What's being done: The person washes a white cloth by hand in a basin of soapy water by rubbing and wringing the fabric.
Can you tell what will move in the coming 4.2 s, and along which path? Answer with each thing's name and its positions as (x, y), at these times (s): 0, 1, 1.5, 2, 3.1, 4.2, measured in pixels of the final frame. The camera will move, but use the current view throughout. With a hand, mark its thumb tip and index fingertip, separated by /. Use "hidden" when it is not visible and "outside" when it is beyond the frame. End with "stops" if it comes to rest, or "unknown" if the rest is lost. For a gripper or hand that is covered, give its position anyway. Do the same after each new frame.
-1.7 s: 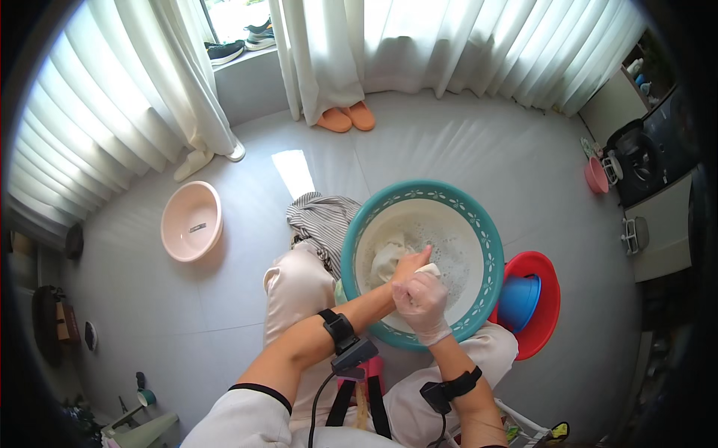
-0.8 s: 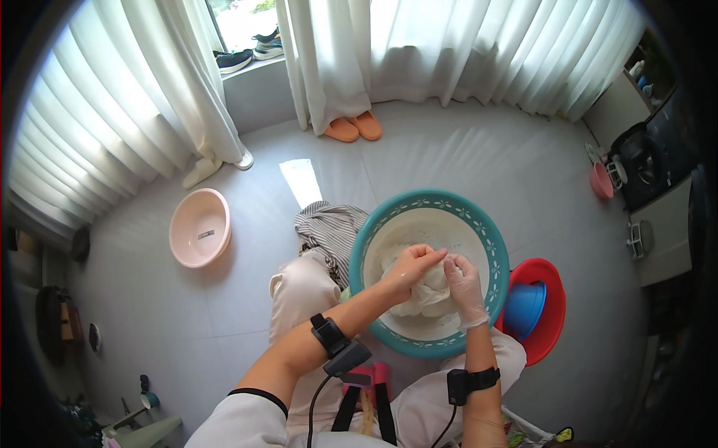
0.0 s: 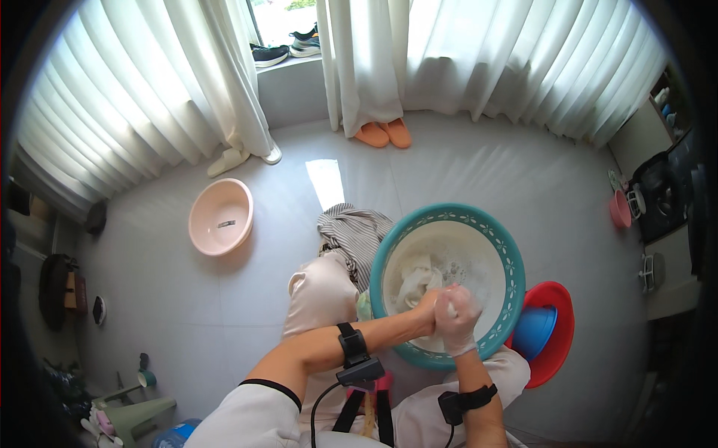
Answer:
white cloth: (422, 283) (424, 285) (436, 299) (440, 314) (445, 299) (438, 289)
left hand: (452, 277)/(460, 292) (454, 275)/(460, 288) (437, 274)/(424, 262) (444, 276)/(453, 287) (445, 282)/(441, 276) (435, 272)/(429, 260)
right hand: (437, 299)/(441, 301) (432, 295)/(435, 300) (440, 294)/(461, 278) (449, 275)/(455, 279) (458, 280)/(466, 277) (447, 285)/(457, 277)

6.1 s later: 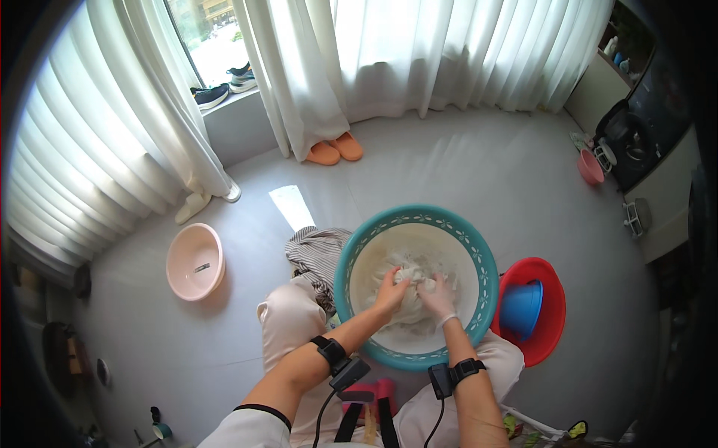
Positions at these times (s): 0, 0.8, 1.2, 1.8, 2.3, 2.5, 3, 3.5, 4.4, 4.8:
white cloth: (409, 296) (413, 290) (404, 285) (410, 292) (402, 276) (406, 302) (416, 299) (425, 299) (415, 285) (408, 300)
left hand: (409, 273)/(405, 271) (406, 273)/(406, 273) (401, 266)/(406, 269) (397, 268)/(395, 264) (396, 265)/(407, 271) (411, 273)/(418, 278) (407, 280)/(412, 262) (415, 276)/(409, 267) (398, 262)/(414, 270) (395, 271)/(399, 272)
right hand: (428, 278)/(437, 274) (428, 273)/(437, 268) (402, 287)/(406, 279) (432, 274)/(438, 273) (390, 290)/(394, 286) (414, 275)/(419, 276) (423, 281)/(424, 278) (442, 295)/(446, 278) (385, 289)/(390, 288) (430, 273)/(434, 268)

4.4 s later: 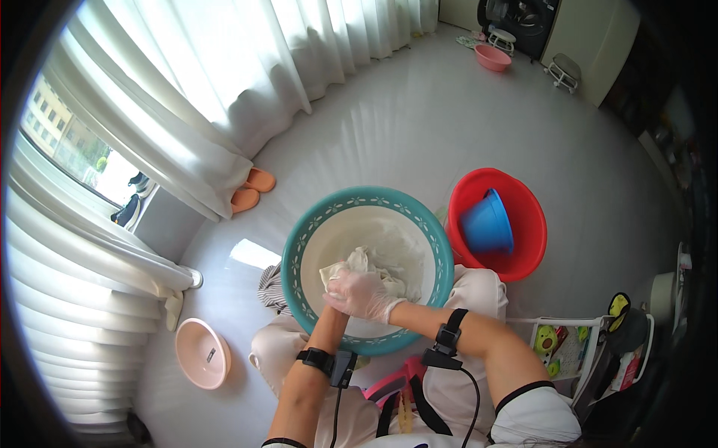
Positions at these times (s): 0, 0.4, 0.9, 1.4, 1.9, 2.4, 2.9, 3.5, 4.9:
white cloth: (361, 270) (369, 285) (355, 277) (369, 286) (370, 269) (357, 290) (360, 295) (356, 275) (362, 284)
left hand: (339, 258)/(358, 255) (340, 267)/(347, 266) (332, 267)/(352, 263) (341, 266)/(342, 267) (341, 266)/(358, 267) (330, 265)/(324, 261) (333, 262)/(349, 261) (337, 287)/(330, 275) (353, 262)/(337, 256)
right hand: (330, 292)/(336, 288) (372, 250)/(374, 242) (331, 299)/(335, 296) (375, 256)/(378, 236) (334, 288)/(341, 286) (357, 272)/(364, 261) (333, 277)/(340, 272) (358, 250)/(357, 253) (369, 265)/(371, 236)

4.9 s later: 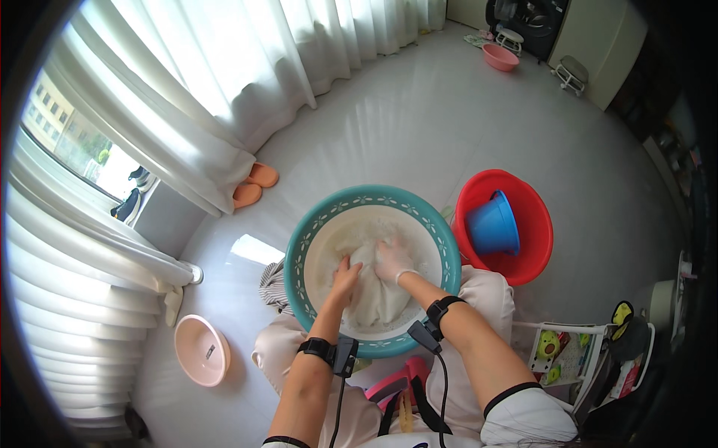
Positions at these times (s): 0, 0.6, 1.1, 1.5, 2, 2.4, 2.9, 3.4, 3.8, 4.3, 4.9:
white cloth: (370, 283) (361, 268) (370, 285) (350, 276) (370, 286) (344, 283) (371, 288) (349, 279) (371, 281) (363, 282) (360, 279)
left hand: (361, 261)/(345, 254) (342, 257)/(360, 257) (340, 261)/(337, 258) (342, 262)/(358, 259) (345, 262)/(347, 261) (331, 263)/(349, 263) (348, 269)/(347, 266) (337, 261)/(352, 259) (343, 261)/(352, 261) (340, 264)/(358, 263) (349, 290)/(341, 273)
right hand: (378, 264)/(381, 235) (339, 289)/(345, 286) (377, 252)/(389, 240) (334, 294)/(338, 289) (380, 254)/(385, 242) (330, 301)/(332, 296) (374, 261)/(380, 248) (332, 304)/(334, 300) (376, 248)/(383, 243) (338, 300)/(344, 296) (375, 276)/(370, 275)

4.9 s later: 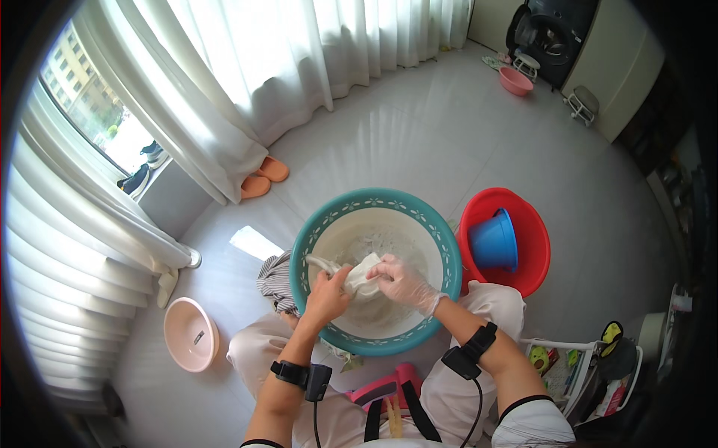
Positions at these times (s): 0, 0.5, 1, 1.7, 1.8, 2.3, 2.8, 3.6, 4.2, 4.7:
white cloth: (361, 278) (370, 292) (363, 288) (366, 287) (364, 293) (366, 289) (344, 288) (359, 290) (376, 292) (362, 287)
left hand: (348, 288)/(342, 272) (369, 301)/(361, 290) (349, 278)/(346, 264) (350, 282)/(339, 253) (362, 289)/(354, 255) (364, 280)/(366, 271) (316, 263)/(322, 244) (352, 266)/(367, 272) (365, 269)/(375, 269) (346, 266)/(356, 269)
right hand: (377, 276)/(372, 275) (383, 305)/(379, 269) (393, 298)/(394, 288) (377, 271)/(371, 258) (371, 278)/(363, 267) (366, 276)/(366, 257) (374, 294)/(373, 280) (350, 299)/(348, 296) (381, 251)/(389, 258) (351, 291)/(354, 278)

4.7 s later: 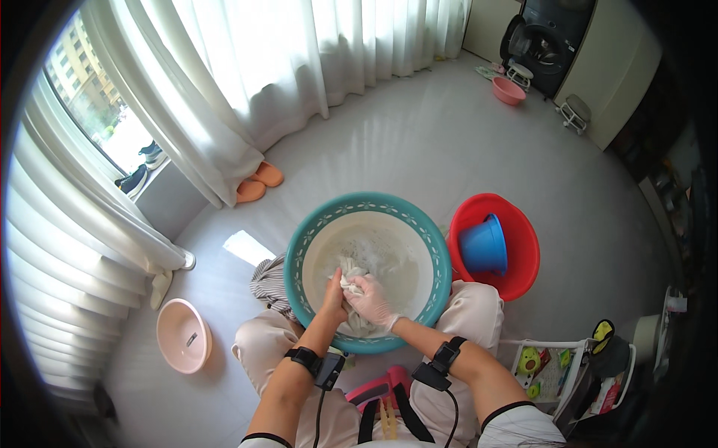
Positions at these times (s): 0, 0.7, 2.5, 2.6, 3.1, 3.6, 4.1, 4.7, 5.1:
white cloth: (356, 288) (360, 293) (368, 284) (368, 284) (361, 281) (369, 271) (357, 281) (351, 268) (366, 280)
left hand: (340, 268)/(349, 271) (347, 274)/(346, 273) (361, 274)/(360, 270) (360, 274)/(359, 268) (353, 268)/(350, 252) (347, 268)/(339, 249) (347, 259)/(352, 251) (338, 261)/(332, 242) (359, 271)/(358, 245)
right hand: (345, 291)/(347, 279) (374, 265)/(384, 259) (380, 272)/(385, 270) (381, 275)/(385, 272) (369, 272)/(362, 261) (397, 241)/(394, 232) (364, 274)/(364, 259) (353, 289)/(352, 274) (363, 269)/(370, 235)

